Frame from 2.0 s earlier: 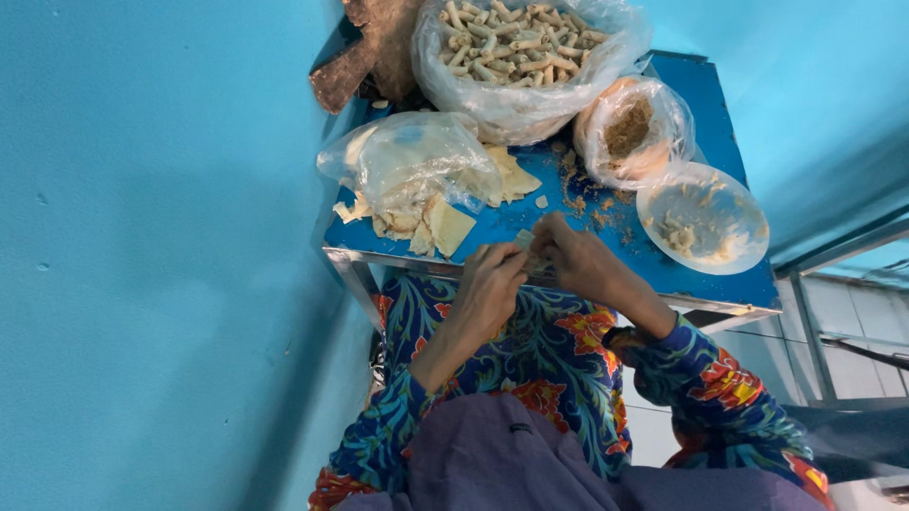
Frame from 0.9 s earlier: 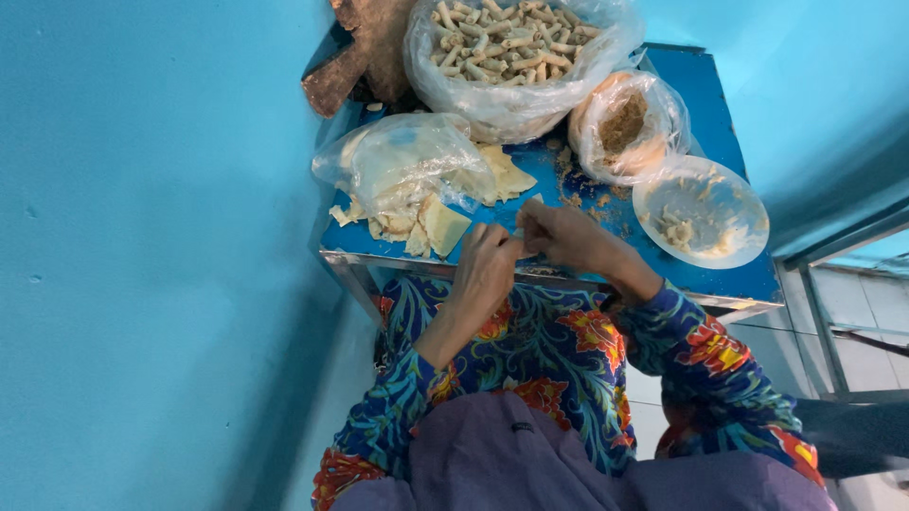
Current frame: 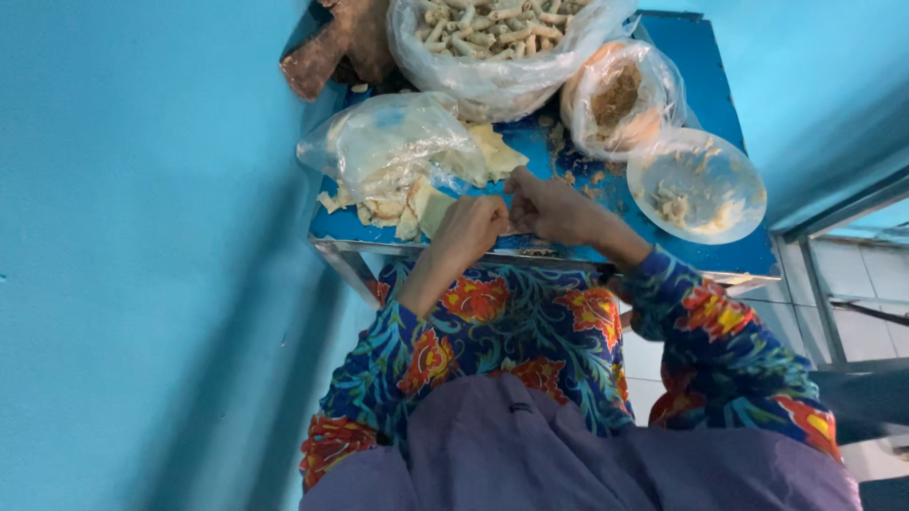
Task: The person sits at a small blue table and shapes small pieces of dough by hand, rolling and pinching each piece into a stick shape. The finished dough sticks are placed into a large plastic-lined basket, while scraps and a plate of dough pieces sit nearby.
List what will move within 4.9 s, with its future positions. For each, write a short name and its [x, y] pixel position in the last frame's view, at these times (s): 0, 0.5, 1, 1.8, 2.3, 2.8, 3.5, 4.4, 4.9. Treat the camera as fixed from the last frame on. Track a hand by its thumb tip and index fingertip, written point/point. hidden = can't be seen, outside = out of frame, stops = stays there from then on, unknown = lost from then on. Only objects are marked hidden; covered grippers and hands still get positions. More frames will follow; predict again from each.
thin dough wrapper for a rolled stick: [507, 224] [510, 216] [510, 215] [499, 215] [491, 215] [523, 117] hidden hidden hidden
thin triangular dough wrapper: hidden hidden hidden hidden hidden hidden hidden [463, 216] [490, 209]
small stack of pale yellow dough wrappers: [433, 210] [433, 210] [433, 210] [433, 210] [433, 210] [433, 210] [427, 209] [456, 215] [427, 205]
left hand: [504, 218]/[501, 219] [495, 234]/[500, 221] [493, 236]/[498, 224] [491, 240]/[485, 237] [440, 226]/[446, 202] [421, 236]/[419, 229] [398, 217]/[406, 220] [454, 222]/[452, 213] [411, 200]/[400, 171]
right hand: [512, 229]/[511, 195] [512, 240]/[518, 200] [511, 246]/[510, 191] [520, 239]/[508, 199] [517, 215]/[498, 168] [550, 130]/[559, 99] [444, 218]/[437, 179] [478, 230]/[485, 194] [503, 221]/[502, 197]

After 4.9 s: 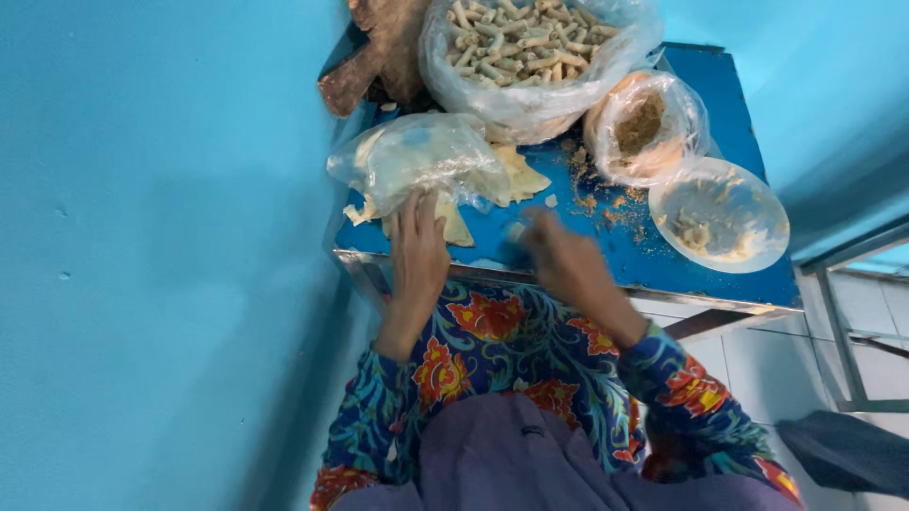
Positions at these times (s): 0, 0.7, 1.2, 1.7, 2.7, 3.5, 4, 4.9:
thin triangular dough wrapper: [518, 231] [535, 242] [542, 241] [531, 245] [522, 245] stops
left hand: [442, 219]/[434, 191] [519, 270]/[520, 256] [524, 268]/[527, 254] [515, 277]/[519, 258] [507, 276]/[508, 261] [509, 277]/[509, 262] [510, 274]/[507, 254] [498, 254]/[486, 252]
right hand: [530, 244]/[532, 221] [741, 271]/[731, 226] [739, 289]/[723, 244] [635, 247]/[621, 235] [549, 245]/[526, 234] [589, 202]/[577, 200] [600, 121]/[607, 77] [548, 251]/[547, 240]

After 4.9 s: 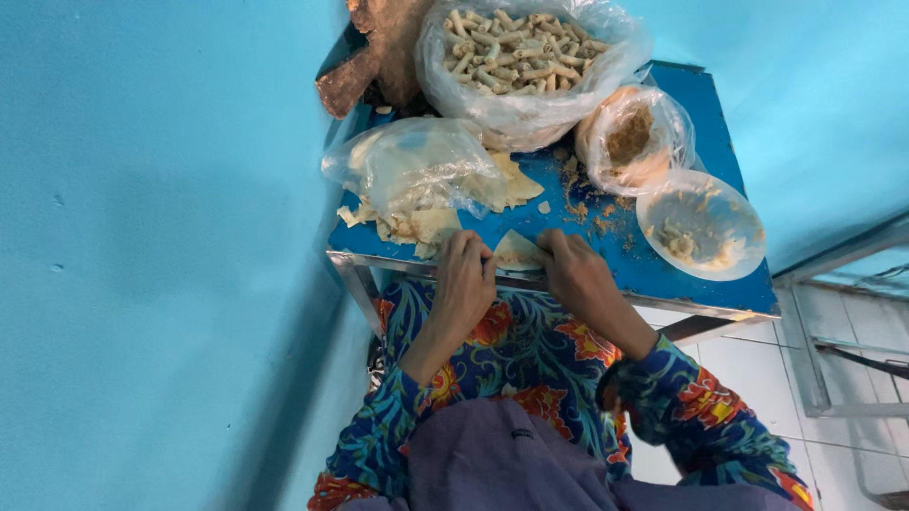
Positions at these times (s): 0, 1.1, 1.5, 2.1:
left hand: [497, 257]/[486, 254] [501, 263]/[507, 256] [504, 251]/[511, 243] [503, 237]/[501, 247]
right hand: [546, 255]/[546, 243] [523, 276]/[528, 245] [525, 242]/[520, 219] [532, 243]/[531, 227]

